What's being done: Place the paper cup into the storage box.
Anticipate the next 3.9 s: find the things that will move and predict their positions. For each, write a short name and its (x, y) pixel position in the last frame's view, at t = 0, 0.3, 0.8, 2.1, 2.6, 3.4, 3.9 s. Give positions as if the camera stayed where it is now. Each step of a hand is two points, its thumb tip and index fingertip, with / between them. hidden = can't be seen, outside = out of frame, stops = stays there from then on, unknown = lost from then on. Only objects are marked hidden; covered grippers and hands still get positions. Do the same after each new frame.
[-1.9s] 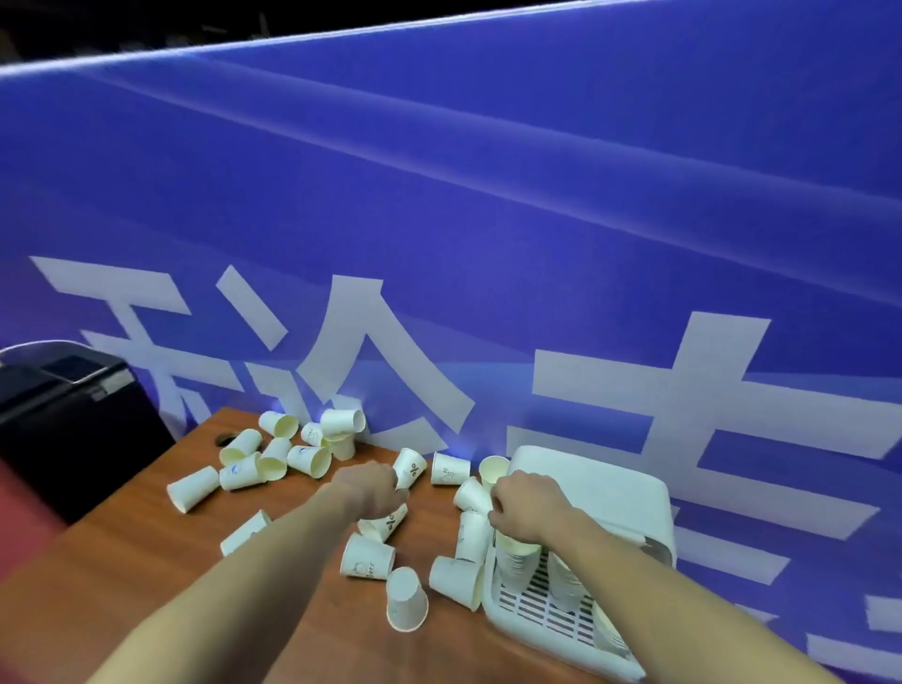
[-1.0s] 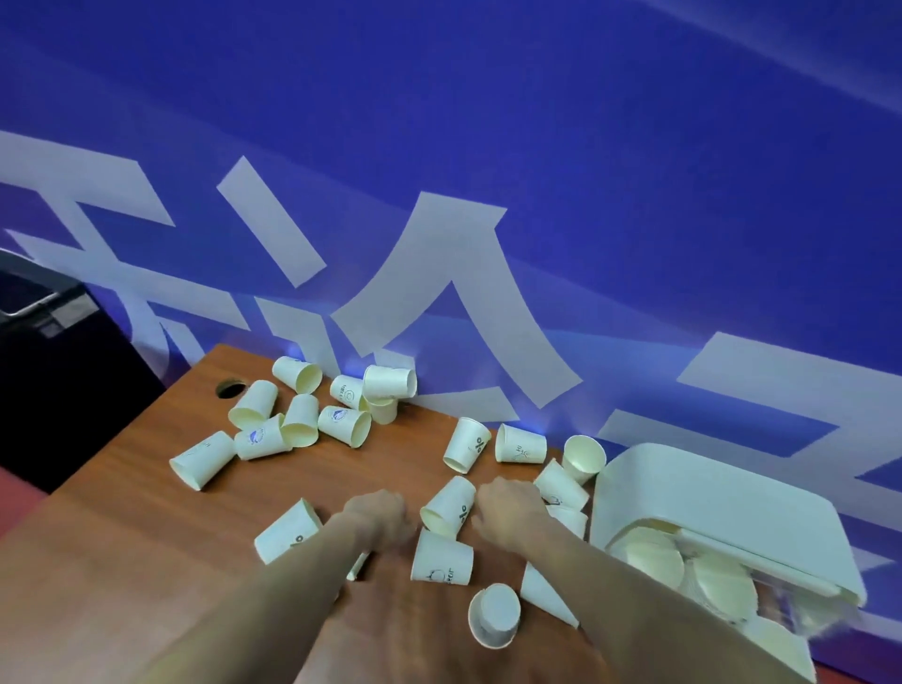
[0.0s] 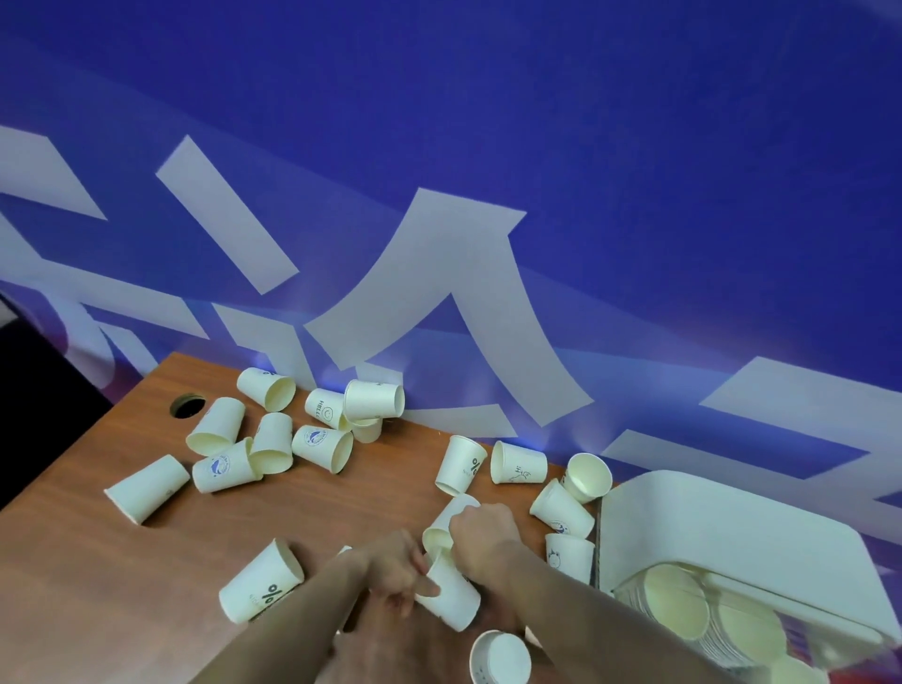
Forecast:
white paper cup with black lettering: (448, 592) (445, 578) (499, 568) outside outside hidden hidden
white paper cup with percent sign: (448, 525) (478, 522) (560, 540) outside outside outside (778, 683)
left hand: (436, 593)/(423, 602) (429, 586)/(414, 589) (499, 580)/(489, 555) outside outside outside/(729, 660) outside/(661, 661)
right hand: (460, 535)/(464, 535) (502, 525)/(499, 511) (602, 551)/(604, 555) outside outside outside outside

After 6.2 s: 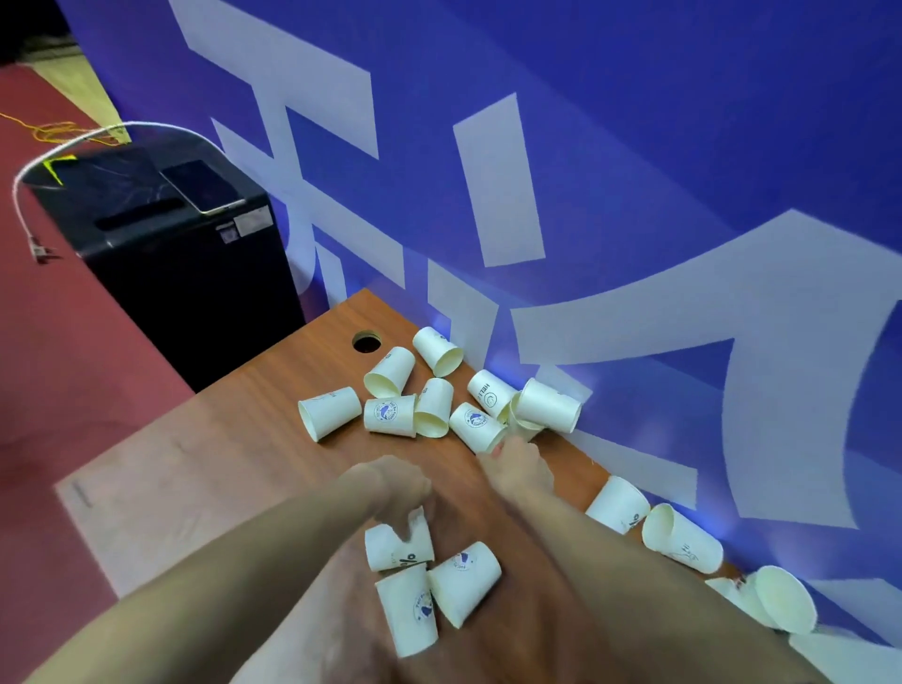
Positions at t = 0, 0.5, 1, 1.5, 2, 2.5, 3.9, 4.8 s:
white paper cup with percent sign: (399, 543) (404, 510) (408, 478) (476, 480) (735, 664) outside outside hidden
white paper cup with blue logo: (476, 427) (477, 432) (478, 437) (537, 463) (788, 625) outside outside outside

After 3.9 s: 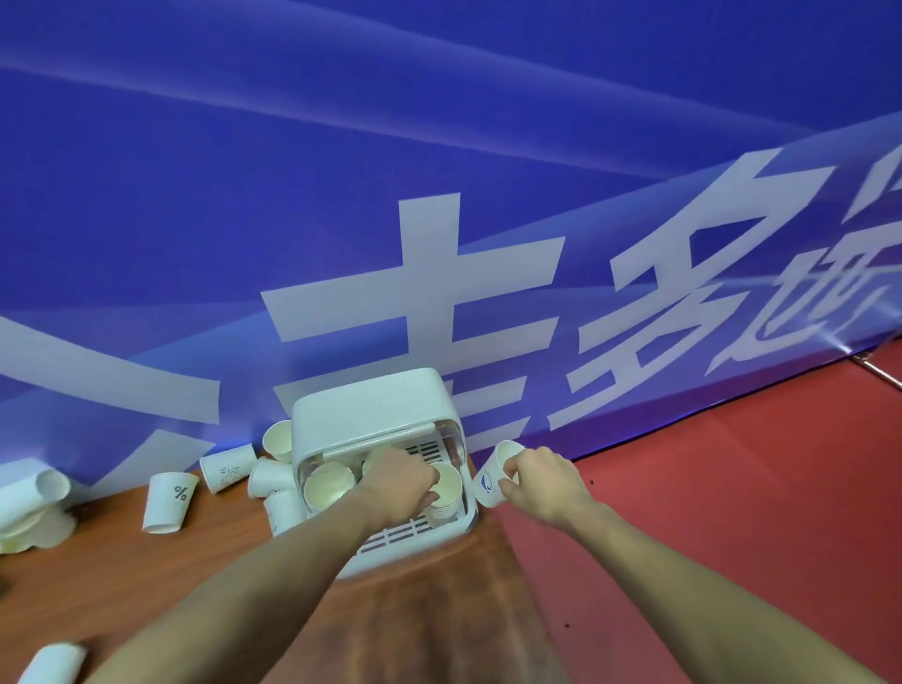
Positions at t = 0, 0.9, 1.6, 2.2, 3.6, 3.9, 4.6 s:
white paper cup with blue logo: (496, 474) (433, 482) hidden hidden hidden hidden hidden
white paper cup with blue logo: (54, 666) (54, 666) (54, 666) (54, 666) hidden (98, 668) (139, 618)
left hand: (436, 489)/(425, 476) (370, 488)/(358, 485) (237, 557)/(210, 574) outside outside outside outside
right hand: (507, 478)/(517, 489) (464, 496)/(455, 497) (295, 492)/(321, 483) outside unknown

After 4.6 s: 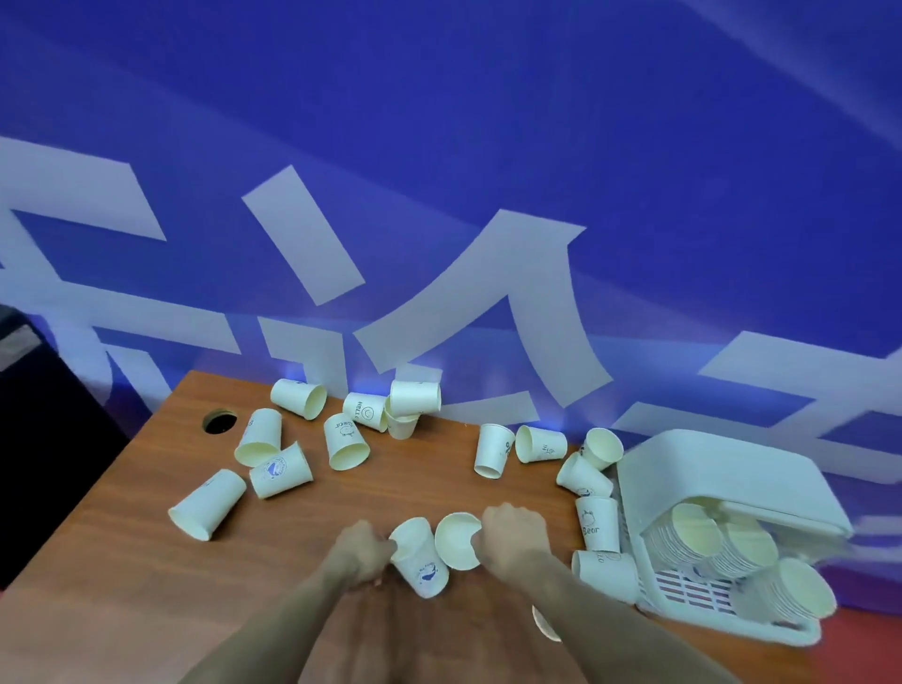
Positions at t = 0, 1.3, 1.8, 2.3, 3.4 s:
white paper cup with blue logo: (419, 557) (868, 581) (839, 586) (839, 594) hidden
white paper cup with blue logo: (459, 540) (881, 610) (860, 629) (837, 577) (757, 575)
left hand: (390, 544)/(388, 559) (843, 561)/(835, 574) (820, 570)/(804, 577) (796, 557)/(781, 571) (716, 551)/(698, 568)
right hand: (484, 525)/(490, 529) outside outside outside (845, 578)/(859, 602)

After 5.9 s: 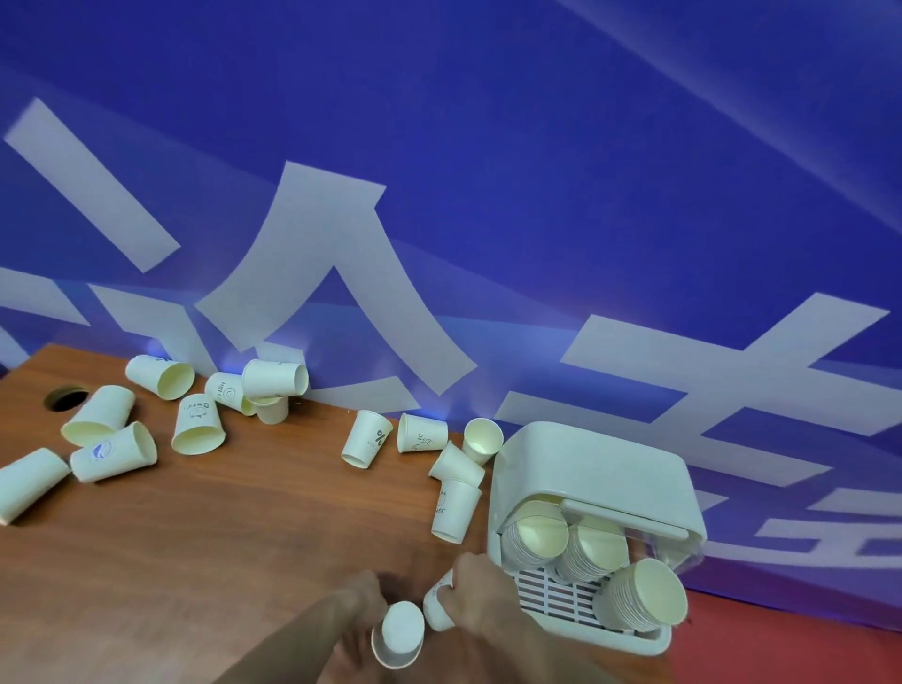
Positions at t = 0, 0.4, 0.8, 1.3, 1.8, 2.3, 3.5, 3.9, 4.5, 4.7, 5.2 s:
white paper cup: (399, 633) (407, 617) (416, 600) (428, 575) (574, 606) (706, 594) (683, 607) hidden hidden hidden hidden
white paper cup: (443, 602) (445, 614) (450, 597) (498, 619) (613, 662) outside (768, 643) (711, 588) (657, 582) (656, 585) hidden
right hand: (444, 581)/(458, 577) (446, 589)/(454, 587) (452, 576)/(461, 582) (511, 609)/(522, 611) (629, 655)/(654, 674) outside (790, 654)/(800, 662) (732, 606)/(718, 596) (686, 614)/(660, 595) (674, 620)/(661, 599) (690, 589)/(698, 602)

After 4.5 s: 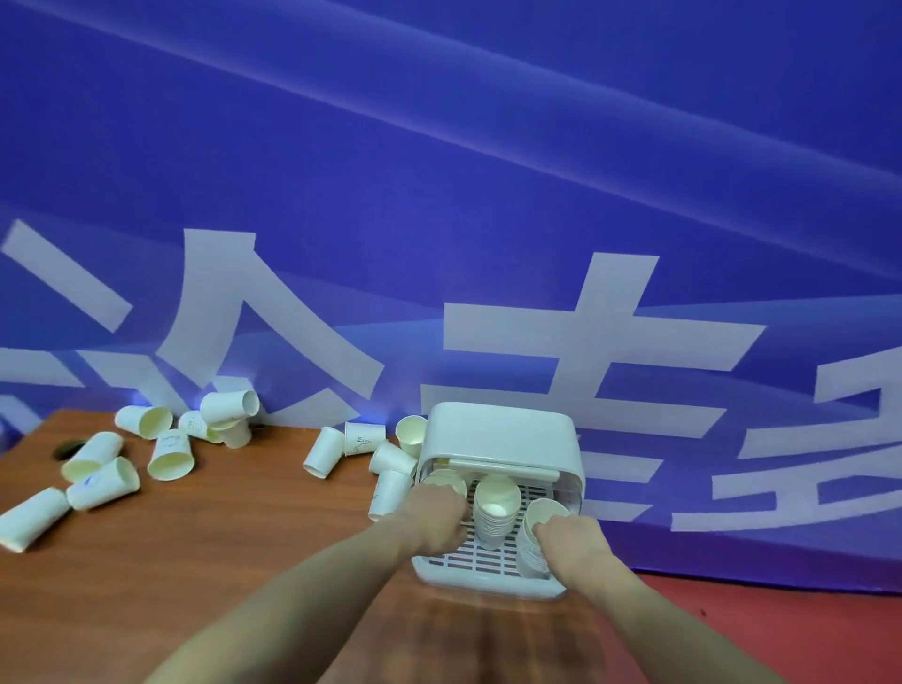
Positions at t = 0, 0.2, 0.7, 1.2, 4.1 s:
stack of white paper cups: (536, 544) (536, 544) (536, 544) (540, 535) (542, 492)
left hand: (462, 523)/(458, 517) (462, 528)/(456, 524) (503, 535)/(491, 543) (532, 520)/(520, 535) (480, 528)/(492, 554)
right hand: (563, 542)/(547, 533) (554, 550)/(549, 537) (565, 520)/(586, 536) (549, 528)/(548, 549) (515, 534)/(512, 540)

